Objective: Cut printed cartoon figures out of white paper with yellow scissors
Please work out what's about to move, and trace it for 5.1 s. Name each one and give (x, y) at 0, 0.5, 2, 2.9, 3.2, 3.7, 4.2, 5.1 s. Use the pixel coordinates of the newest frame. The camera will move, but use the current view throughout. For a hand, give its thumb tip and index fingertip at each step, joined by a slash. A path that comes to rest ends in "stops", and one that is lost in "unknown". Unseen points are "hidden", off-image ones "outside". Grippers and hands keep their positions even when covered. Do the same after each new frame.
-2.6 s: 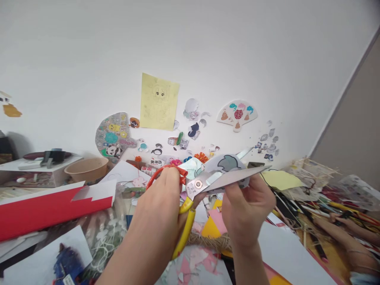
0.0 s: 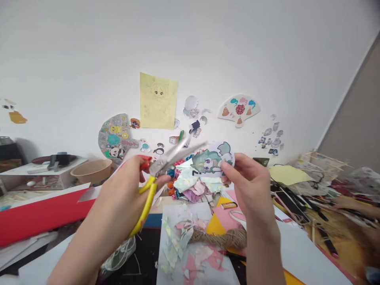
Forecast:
scissors with yellow and red handles: (158, 167) (175, 164) (168, 159) (172, 164) (167, 164) (183, 174) stops
paper with green cartoon figure: (213, 160) (201, 189) (214, 149) (236, 140) (252, 137) (219, 146) stops
left hand: (167, 173)/(151, 170) (195, 185)/(179, 180) (181, 169)/(168, 169) (178, 174)/(167, 163) (176, 172)/(167, 165) (190, 187)/(172, 173) (187, 186)/(173, 172) (190, 183)/(175, 174)
right hand: (222, 165)/(221, 164) (196, 188)/(200, 187) (214, 168)/(216, 177) (224, 161)/(229, 166) (232, 159)/(234, 163) (209, 171)/(214, 173) (209, 172)/(212, 172) (209, 169)/(209, 164)

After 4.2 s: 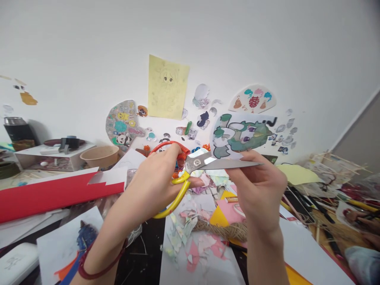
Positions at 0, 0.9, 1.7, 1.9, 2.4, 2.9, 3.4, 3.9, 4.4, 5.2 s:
scissors with yellow and red handles: (195, 163) (197, 163) (205, 165) (209, 166) (212, 167) stops
paper with green cartoon figure: (243, 136) (244, 134) (260, 135) (266, 137) (270, 139) (272, 140) (271, 141) (269, 141) stops
left hand: (199, 177)/(184, 161) (202, 173)/(186, 164) (212, 173)/(192, 169) (213, 171)/(195, 170) (221, 175)/(199, 171) (224, 183)/(202, 172) (221, 181)/(202, 174) (223, 179)/(202, 174) (212, 178)/(202, 171) (213, 174)/(201, 174)
right hand: (226, 163)/(230, 164) (226, 159)/(228, 155) (234, 158)/(236, 155) (235, 158)/(237, 157) (237, 159)/(238, 161) (238, 160)/(238, 164) (238, 160)/(236, 162) (239, 160)/(236, 161) (236, 159)/(235, 162) (237, 160)/(237, 170)

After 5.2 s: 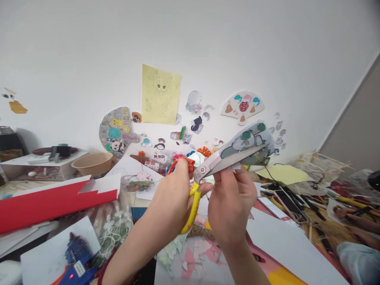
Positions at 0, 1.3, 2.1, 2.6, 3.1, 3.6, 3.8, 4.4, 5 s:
scissors with yellow and red handles: (201, 171) (197, 175) (198, 176) stops
paper with green cartoon figure: (246, 145) (248, 144) (245, 146) (247, 147) (245, 148) (241, 152) (241, 152) (242, 150) (242, 148)
left hand: (202, 177)/(191, 178) (186, 188)/(181, 171) (197, 188)/(180, 174) (187, 188)/(184, 173) (190, 188)/(181, 177) (196, 192)/(180, 180) (198, 192)/(180, 182) (197, 191)/(180, 182) (192, 191)/(178, 184)
right hand: (222, 163)/(222, 172) (234, 174)/(237, 173) (234, 176)/(236, 175) (237, 177)/(241, 177) (235, 178)/(241, 176) (237, 179)/(241, 180) (237, 180)/(241, 181) (238, 179)/(243, 177) (234, 178)/(239, 174)

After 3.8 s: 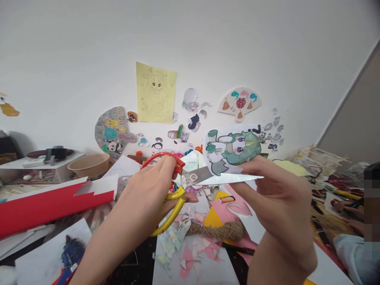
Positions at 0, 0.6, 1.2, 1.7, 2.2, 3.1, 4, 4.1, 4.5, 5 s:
paper with green cartoon figure: (233, 149) (235, 147) (234, 145) (235, 140) (231, 143) (236, 142) (236, 142) (236, 141) (237, 141) (240, 140)
left hand: (191, 190)/(173, 181) (191, 189)/(173, 182) (186, 190)/(171, 183) (189, 188)/(172, 181) (177, 189)/(173, 175) (191, 188)/(174, 182) stops
right hand: (230, 177)/(233, 178) (231, 176)/(235, 174) (227, 176)/(230, 172) (225, 170)/(228, 170) (222, 173)/(223, 174) (225, 173)/(226, 179) (226, 169)/(225, 164) (225, 170)/(225, 161) (223, 168)/(225, 159) (223, 168)/(225, 169)

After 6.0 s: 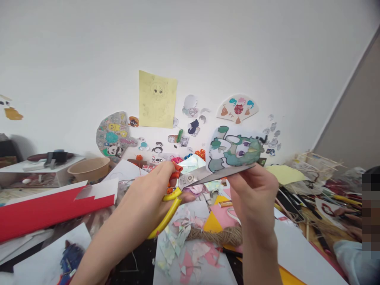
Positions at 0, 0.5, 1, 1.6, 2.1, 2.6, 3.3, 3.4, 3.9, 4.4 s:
paper with green cartoon figure: (236, 150) (232, 151) (235, 152) (245, 152) (241, 155) (241, 154) (238, 157) (235, 163) (237, 167) (233, 167)
left hand: (180, 190)/(169, 186) (182, 187)/(171, 184) (191, 190)/(172, 185) (196, 190)/(174, 187) (182, 190)/(172, 184) (193, 188)/(174, 184) (189, 188)/(173, 183) (187, 186)/(172, 183) (181, 190)/(173, 181) (186, 188)/(172, 183)
right hand: (223, 169)/(224, 164) (222, 171)/(221, 168) (222, 171)/(223, 171) (223, 171)/(226, 177) (227, 171)/(232, 171) (225, 172)/(229, 173) (231, 168)/(232, 168) (228, 171)/(230, 170) (225, 171)/(229, 171) (219, 170)/(222, 168)

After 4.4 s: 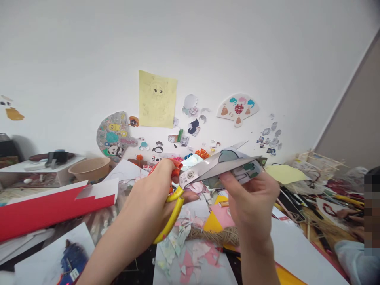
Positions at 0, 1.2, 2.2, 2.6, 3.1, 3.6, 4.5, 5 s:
scissors with yellow and red handles: (189, 177) (187, 179) (191, 182) (190, 185) (190, 185) (190, 184) (192, 181) (192, 180)
paper with green cartoon figure: (233, 167) (236, 169) (243, 172) (243, 173) (241, 173) (242, 173) (241, 169) (244, 169)
left hand: (185, 187)/(171, 183) (181, 189)/(170, 186) (183, 193)/(172, 188) (184, 193)/(172, 190) (180, 195)/(171, 187) (187, 193)/(174, 185) (186, 191)/(174, 185) (190, 190)/(174, 186)
right hand: (219, 169)/(222, 167) (225, 173)/(228, 174) (227, 176)/(234, 183) (227, 177)/(232, 179) (228, 178)/(234, 185) (229, 177)/(237, 189) (228, 172)/(236, 184) (228, 171)/(231, 172)

